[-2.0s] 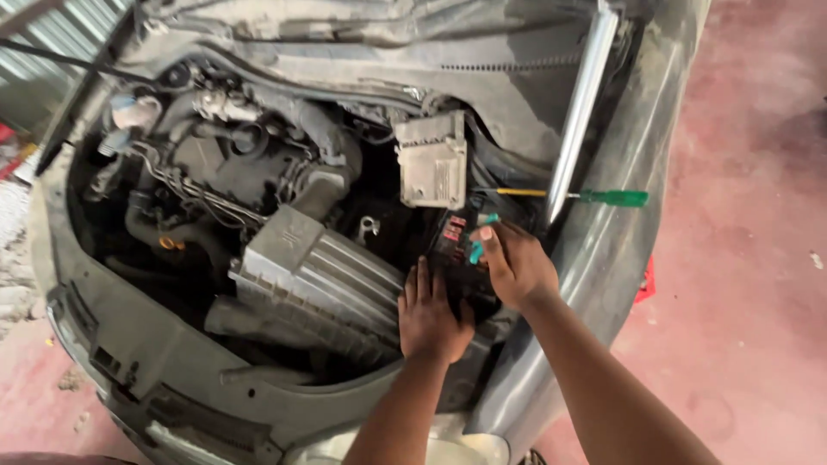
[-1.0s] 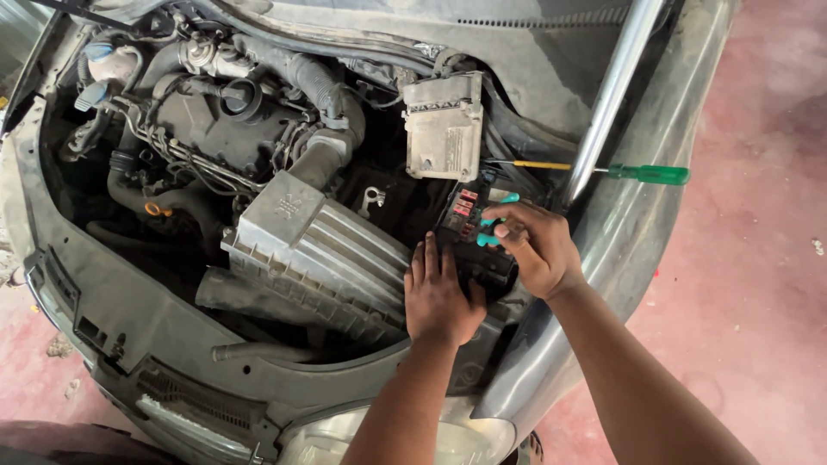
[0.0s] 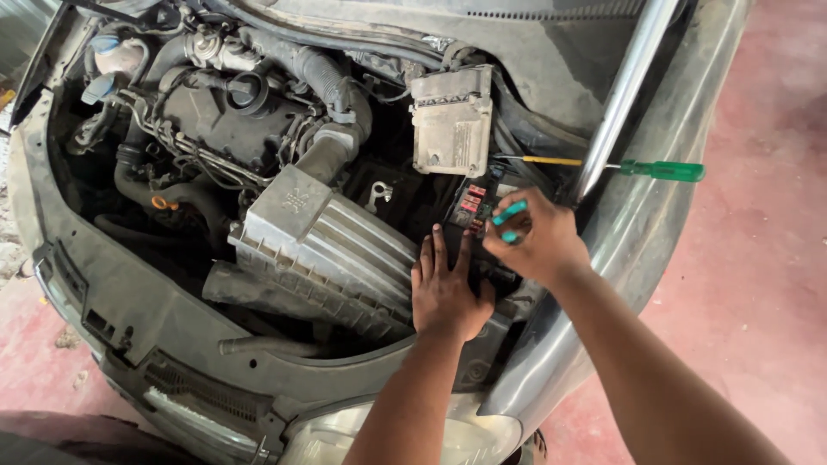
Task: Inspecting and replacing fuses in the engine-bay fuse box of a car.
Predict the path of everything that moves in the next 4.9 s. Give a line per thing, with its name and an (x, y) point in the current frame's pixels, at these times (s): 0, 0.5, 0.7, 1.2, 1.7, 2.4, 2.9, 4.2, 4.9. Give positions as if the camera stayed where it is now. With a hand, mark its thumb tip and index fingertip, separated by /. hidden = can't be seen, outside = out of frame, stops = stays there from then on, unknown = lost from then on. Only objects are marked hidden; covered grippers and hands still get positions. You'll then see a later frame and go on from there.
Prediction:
teal-handled needle-nose pliers: (505, 222) (524, 220) (531, 220) (522, 221) (520, 221) (514, 221) (515, 223) (586, 313) (578, 295)
small red blade fuse: (476, 225) (478, 228) (481, 242) (477, 255) (474, 256) (469, 254) (469, 256) (528, 224) (518, 215)
left hand: (486, 284)/(464, 227) (488, 281)/(458, 220) (489, 272)/(455, 226) (482, 263)/(470, 257) (478, 263)/(469, 261) (475, 264)/(466, 268) (476, 263)/(463, 274) (496, 274)/(471, 280) (492, 276)/(470, 283)
right hand: (484, 231)/(503, 205) (546, 191)/(556, 189) (547, 182)/(552, 191) (530, 183)/(538, 197) (533, 173)/(532, 193) (523, 180)/(528, 191) (537, 188)/(532, 178) (543, 234)/(533, 239) (539, 214)/(530, 213)

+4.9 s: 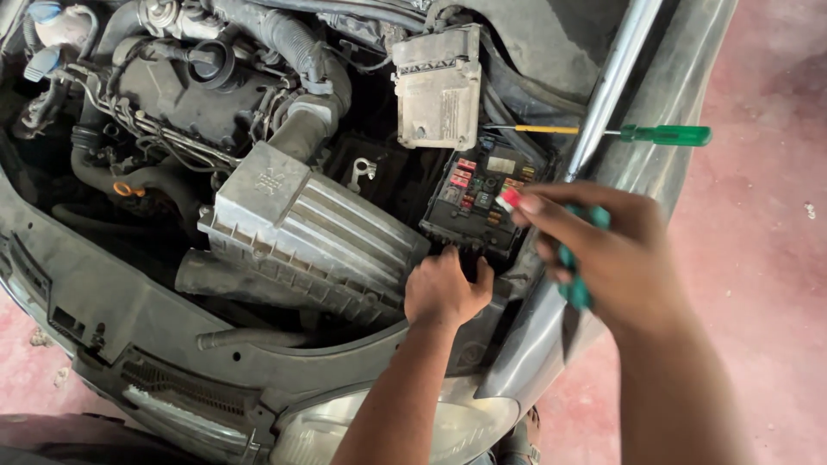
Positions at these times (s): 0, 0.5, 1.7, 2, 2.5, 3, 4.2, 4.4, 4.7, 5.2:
teal-handled needle-nose pliers: (576, 284) (510, 242) (502, 237) (502, 237) (501, 236) (494, 238) (501, 235) (507, 234) stops
small red blade fuse: (509, 199) (469, 202) (455, 205) (458, 206) (460, 206) (456, 207) (458, 200) (461, 200) (460, 201) (468, 205)
left hand: (482, 263)/(458, 270) (474, 268)/(456, 265) (464, 271)/(450, 266) (466, 271)/(452, 267) (463, 272)/(449, 269) (461, 273)/(447, 269) (461, 271)/(449, 268) (462, 268)/(449, 266) (460, 270)/(447, 267) (475, 273)/(449, 208)
right hand: (532, 197)/(522, 196) (475, 204)/(479, 196) (461, 206)/(466, 204) (462, 205)/(466, 205) (466, 207)/(468, 206) (464, 209)/(463, 203) (467, 204)/(465, 199) (469, 209)/(468, 200) stops

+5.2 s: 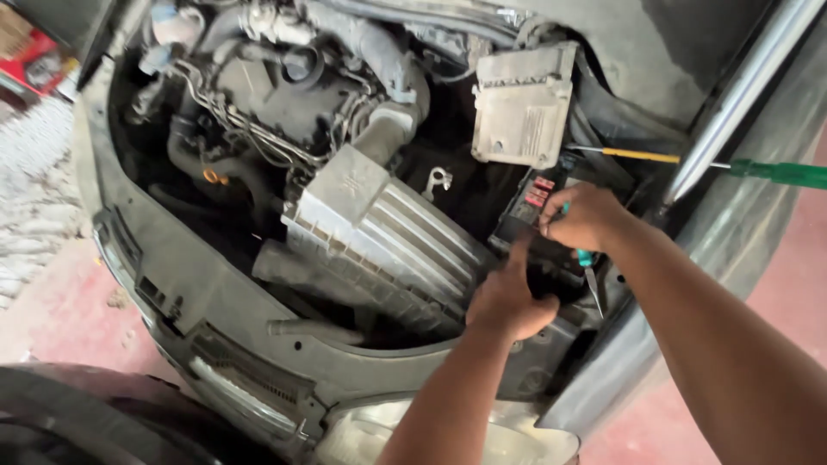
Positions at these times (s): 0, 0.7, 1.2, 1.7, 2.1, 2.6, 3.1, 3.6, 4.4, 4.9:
teal-handled needle-nose pliers: (584, 257) (583, 258) (584, 255) (582, 261) (580, 260) (584, 272) (584, 275) (572, 256) (579, 246) (584, 240)
left hand: (551, 298)/(525, 228) (552, 299)/(523, 217) (552, 297)/(522, 217) (552, 300)/(523, 217) (552, 296)/(522, 219) (550, 296)/(520, 218) (549, 297)/(517, 219) (550, 295)/(517, 216) (558, 288)/(527, 217) (554, 288)/(532, 208)
right hand: (542, 230)/(542, 224) (539, 228)/(538, 219) (540, 229)/(540, 224) (541, 227)/(540, 219) (536, 230)/(536, 221) (544, 230)/(542, 221) (543, 229)/(542, 220) (543, 224)/(545, 217) (538, 234)/(538, 224) (566, 232)/(574, 196)

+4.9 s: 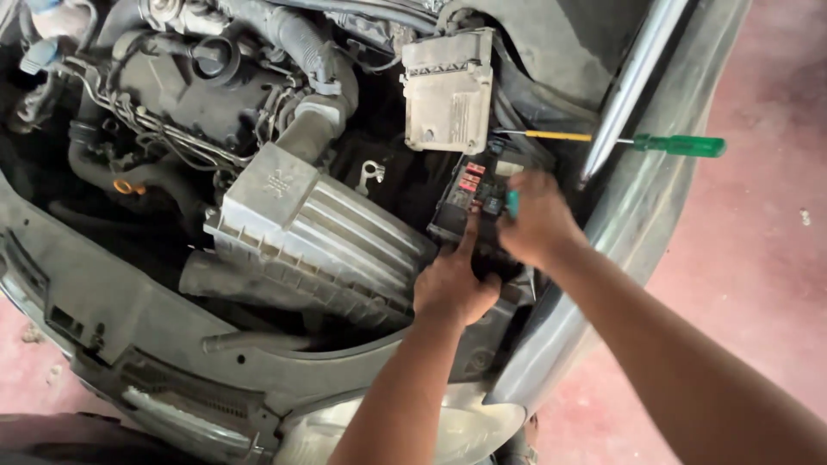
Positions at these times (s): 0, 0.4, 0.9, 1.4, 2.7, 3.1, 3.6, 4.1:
teal-handled needle-nose pliers: (518, 230) (529, 268) (555, 189) (547, 197) (550, 197) (552, 196) (553, 195) (542, 207)
right hand: (501, 223)/(507, 187) (516, 244)/(520, 219) (533, 165)/(597, 154) (524, 180)/(575, 188) (547, 184)/(536, 176) (561, 197)/(540, 164) (555, 186)/(544, 159) (536, 196)/(527, 166)

